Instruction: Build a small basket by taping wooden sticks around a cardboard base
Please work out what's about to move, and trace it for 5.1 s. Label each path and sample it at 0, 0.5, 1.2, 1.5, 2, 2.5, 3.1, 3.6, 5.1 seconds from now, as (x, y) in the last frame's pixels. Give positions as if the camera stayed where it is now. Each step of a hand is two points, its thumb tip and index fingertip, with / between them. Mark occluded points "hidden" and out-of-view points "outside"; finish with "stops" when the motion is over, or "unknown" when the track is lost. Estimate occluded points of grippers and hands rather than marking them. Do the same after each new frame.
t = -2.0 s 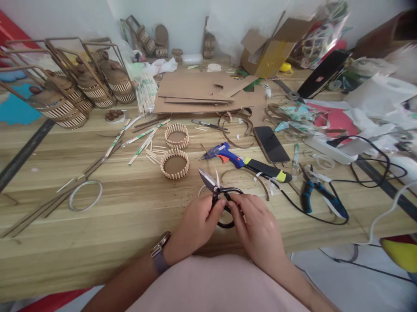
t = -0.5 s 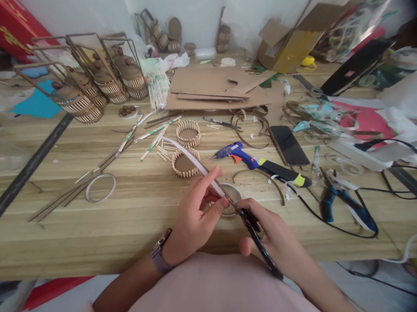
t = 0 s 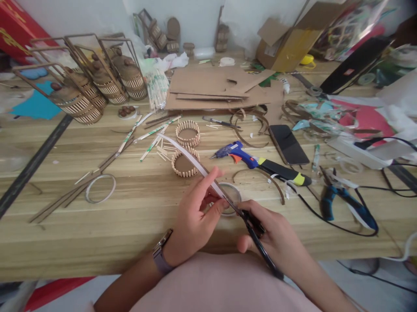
long taped cardboard strip: (199, 164) (201, 164) (200, 171) (203, 173) (204, 173) (211, 176) (212, 183) (213, 184) (217, 183)
left hand: (225, 201)/(219, 169) (229, 203)/(215, 166) (236, 197)/(225, 205) (236, 199)/(226, 206) (237, 201)/(227, 209) (240, 204)/(233, 208) (237, 203)/(229, 207) (238, 205)/(229, 211) (237, 199)/(228, 205)
right hand: (227, 232)/(235, 219) (231, 232)/(239, 220) (232, 237)/(240, 218) (231, 238)/(239, 221) (231, 239)/(239, 220) (232, 237)/(243, 222) (230, 238)/(241, 221) (231, 240)/(243, 224) (228, 237)/(242, 224)

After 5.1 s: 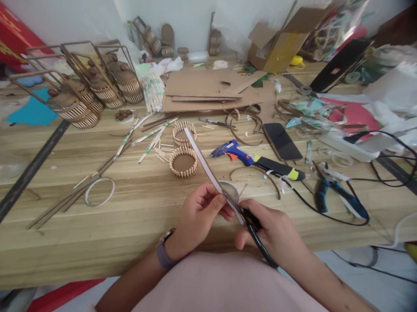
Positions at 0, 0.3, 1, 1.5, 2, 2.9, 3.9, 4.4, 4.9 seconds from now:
long taped cardboard strip: (214, 179) (213, 182) (212, 183) (214, 185) (215, 186) (216, 191) (218, 193) (220, 195) (223, 197)
thin cardboard sliver: (243, 191) (245, 190) (245, 190) (245, 187) (244, 184) (244, 183) (245, 180) (238, 177) (238, 176)
left hand: (232, 194)/(225, 201) (233, 195)/(227, 203) (226, 192)/(221, 200) (228, 195)/(223, 201) (229, 195)/(225, 203) (222, 191)/(219, 199) (222, 189)/(218, 197) (222, 191)/(219, 199) (223, 193)/(222, 200)
right hand: (226, 231)/(240, 219) (224, 230)/(238, 218) (224, 231)/(238, 218) (225, 231)/(236, 218) (223, 227)/(235, 218) (223, 229)/(236, 219) (223, 232)/(237, 219) (223, 229)/(234, 217) (221, 224)/(235, 216)

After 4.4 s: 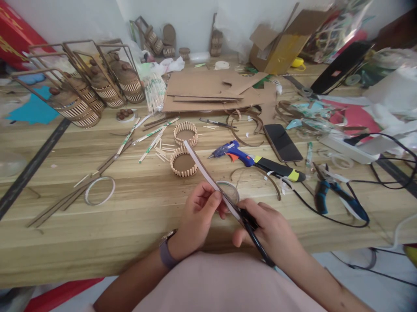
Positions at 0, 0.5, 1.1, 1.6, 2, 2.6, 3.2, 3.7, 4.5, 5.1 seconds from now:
long taped cardboard strip: (222, 195) (224, 197) (227, 202) (228, 204) (230, 206) (233, 210) (236, 214) (236, 215) (238, 218) (239, 219)

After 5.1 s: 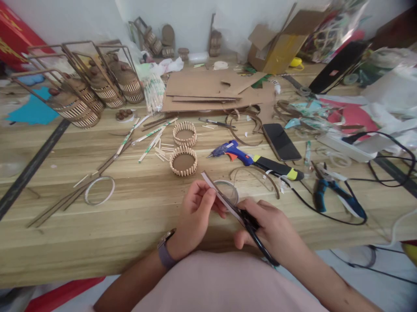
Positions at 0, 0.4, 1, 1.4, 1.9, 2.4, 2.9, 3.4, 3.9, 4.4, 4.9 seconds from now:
black-handled scissors: (248, 222) (246, 220) (244, 218) (247, 223) (246, 222) (245, 220) (243, 220) (251, 218) (264, 209) (270, 220) (272, 218)
long taped cardboard strip: (238, 218) (237, 218) (236, 219) (237, 221) (238, 222) (237, 221) (236, 222) (253, 242) (237, 246) (241, 256) (242, 255)
left hand: (217, 187)/(215, 195) (220, 190)/(217, 198) (223, 192)/(220, 200) (216, 188)/(214, 195) (217, 191)/(215, 199) (220, 191)/(217, 200) (219, 191)/(218, 201) (226, 189)/(222, 198) (228, 181)/(226, 182) (231, 198)/(231, 211) (230, 199)/(231, 210)
right hand: (225, 235)/(241, 220) (224, 231)/(239, 220) (222, 227)/(239, 223) (223, 236)/(240, 223) (222, 234)/(238, 222) (221, 230)/(236, 222) (219, 233)/(236, 220) (230, 216)/(242, 218) (243, 218)/(252, 207) (243, 235)/(261, 223) (249, 223)/(262, 216)

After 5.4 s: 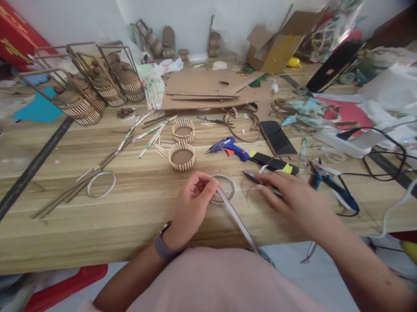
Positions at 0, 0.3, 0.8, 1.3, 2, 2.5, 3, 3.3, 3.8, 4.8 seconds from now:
long taped cardboard strip: (242, 227) (240, 214) (242, 190) (247, 191) (244, 201) (249, 195) (247, 199) (247, 199) (237, 202) (249, 199)
left hand: (218, 179)/(214, 187) (207, 176)/(205, 183) (191, 176)/(187, 181) (206, 193)/(204, 201) (206, 191)/(209, 196) (204, 195)/(204, 198) (203, 197)/(202, 198) (203, 195)/(202, 199) (199, 192)/(200, 195) (204, 199)/(207, 202)
right hand: (257, 186)/(252, 180) (221, 199)/(225, 215) (276, 195)/(296, 216) (283, 169)/(284, 172) (214, 191)/(215, 205) (208, 191)/(210, 207) (206, 191)/(210, 206) (206, 191)/(208, 207) (208, 187)/(206, 191) (214, 192)/(210, 198)

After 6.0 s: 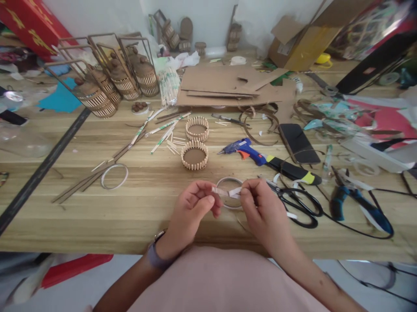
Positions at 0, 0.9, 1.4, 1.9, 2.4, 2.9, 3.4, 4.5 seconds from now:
long taped cardboard strip: (268, 206) (219, 184) (196, 180) (190, 193) (207, 185) hidden hidden (202, 226)
white tape backing strip: (235, 192) (260, 189) (315, 193) (382, 158) hidden hidden hidden hidden
round stick basket with cardboard base: (194, 156) (194, 156) (194, 156) (194, 156) (194, 156) (194, 157) (198, 167) (210, 237)
left hand: (216, 196)/(214, 191) (187, 183)/(184, 179) (148, 167)/(147, 173) (145, 170)/(146, 175) (178, 174)/(178, 174) (179, 185)/(177, 180) (168, 185)/(165, 180) (203, 228)/(199, 222)
right hand: (244, 188)/(243, 195) (289, 187)/(288, 196) (407, 214)/outside (409, 167)/(385, 172) (220, 192)/(224, 189) (207, 163)/(209, 168) (195, 167)/(198, 173) (219, 227)/(224, 231)

